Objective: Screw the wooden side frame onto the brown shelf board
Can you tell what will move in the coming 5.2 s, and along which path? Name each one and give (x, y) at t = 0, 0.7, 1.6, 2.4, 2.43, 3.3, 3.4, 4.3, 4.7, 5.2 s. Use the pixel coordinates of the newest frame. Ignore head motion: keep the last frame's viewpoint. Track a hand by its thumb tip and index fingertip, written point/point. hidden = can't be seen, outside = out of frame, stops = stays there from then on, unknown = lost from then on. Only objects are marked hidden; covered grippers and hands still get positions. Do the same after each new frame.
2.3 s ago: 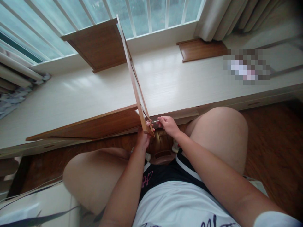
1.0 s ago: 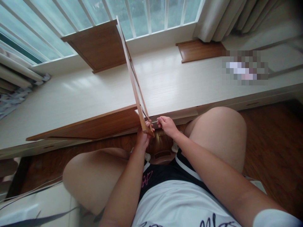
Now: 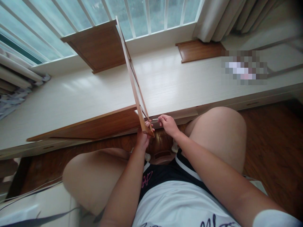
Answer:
left hand: (150, 123)/(151, 121) (149, 123)/(151, 121) (149, 123)/(151, 121) (150, 123)/(151, 121) (150, 123)/(151, 121) (151, 125)/(153, 123) (151, 124)/(154, 124) (147, 122)/(153, 128) stops

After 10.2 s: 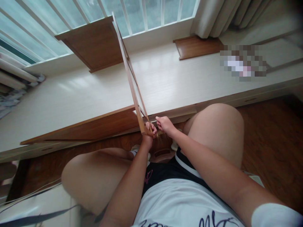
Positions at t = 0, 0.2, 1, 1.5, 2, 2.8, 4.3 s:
left hand: (149, 122)/(153, 129) (149, 122)/(153, 129) (148, 122)/(153, 129) (149, 121)/(153, 129) (149, 121)/(153, 128) (149, 121)/(153, 129) (195, 167)/(195, 154)

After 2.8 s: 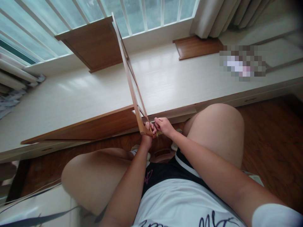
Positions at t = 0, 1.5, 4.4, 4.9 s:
wooden side frame with attached shelf boards: (131, 80) (132, 78) hidden (139, 98)
left hand: (149, 122)/(153, 129) (195, 167)/(194, 154) unknown

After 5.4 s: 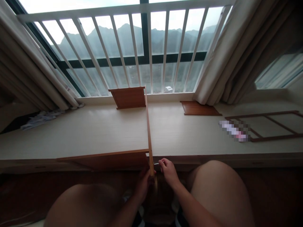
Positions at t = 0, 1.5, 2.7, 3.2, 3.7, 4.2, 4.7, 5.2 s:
wooden side frame with attached shelf boards: (150, 136) (148, 131) (148, 129) (148, 128) (147, 127) (147, 125) stops

